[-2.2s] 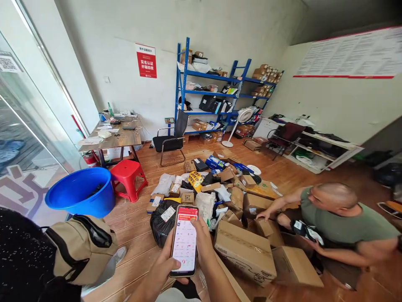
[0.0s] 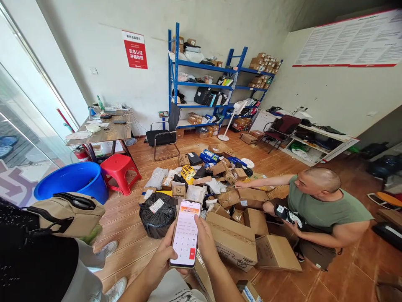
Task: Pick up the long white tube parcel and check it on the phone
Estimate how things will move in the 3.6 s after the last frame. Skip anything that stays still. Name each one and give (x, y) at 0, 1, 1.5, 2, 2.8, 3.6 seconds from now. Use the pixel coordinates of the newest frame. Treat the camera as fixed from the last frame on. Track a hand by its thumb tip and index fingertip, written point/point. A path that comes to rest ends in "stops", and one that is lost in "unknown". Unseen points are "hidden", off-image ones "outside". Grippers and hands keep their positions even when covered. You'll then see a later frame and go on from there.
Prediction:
smartphone: (186, 233) (179, 239) (222, 249) (269, 280) hidden hidden
left hand: (176, 258)/(175, 219) (170, 256)/(167, 223) (223, 258)/(213, 227) (258, 275)/(256, 250) outside unknown
right hand: (196, 215)/(185, 219) (191, 227)/(182, 224) (237, 242)/(224, 228) (292, 295)/(277, 273) unknown

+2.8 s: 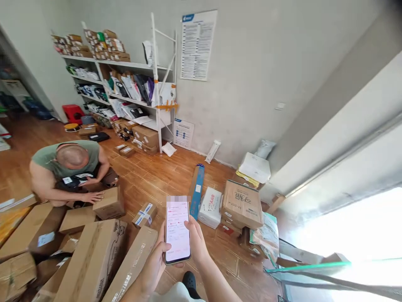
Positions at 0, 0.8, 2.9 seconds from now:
smartphone: (177, 231) (227, 221) (269, 238)
left hand: (171, 241)/(164, 221) (222, 224)/(214, 212) (261, 234)/(260, 226)
right hand: (184, 222)/(178, 223) (236, 210)/(230, 207) (294, 225)/(284, 228)

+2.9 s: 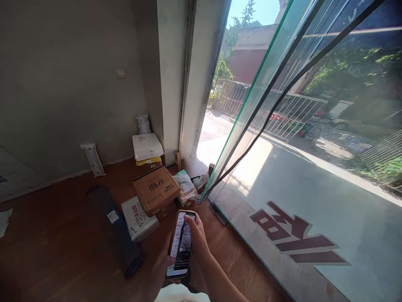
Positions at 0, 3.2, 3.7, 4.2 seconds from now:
long white tube parcel: (200, 180) (248, 197) (300, 232) (297, 233)
left hand: (174, 254)/(173, 226) (265, 113)/(252, 122) outside/(349, 30) unknown

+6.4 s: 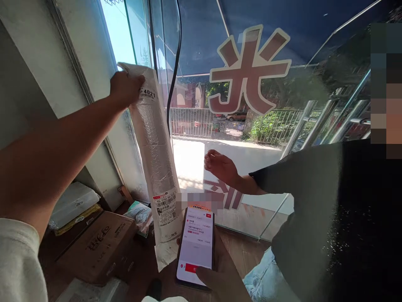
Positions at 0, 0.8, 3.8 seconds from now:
smartphone: (197, 246) (193, 243) (187, 250)
long white tube parcel: (158, 168) (151, 158) (140, 161)
right hand: (194, 277)/(196, 224) (192, 265)/(192, 222) (193, 227)/(185, 230)

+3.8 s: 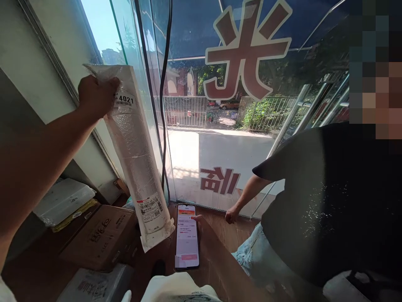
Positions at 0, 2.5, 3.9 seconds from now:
long white tube parcel: (134, 157) (135, 157) (144, 173)
left hand: (118, 83)/(110, 90) (119, 92)/(112, 99) (136, 101)/(132, 108)
right hand: (192, 216)/(184, 220) (189, 228)/(187, 219) unknown

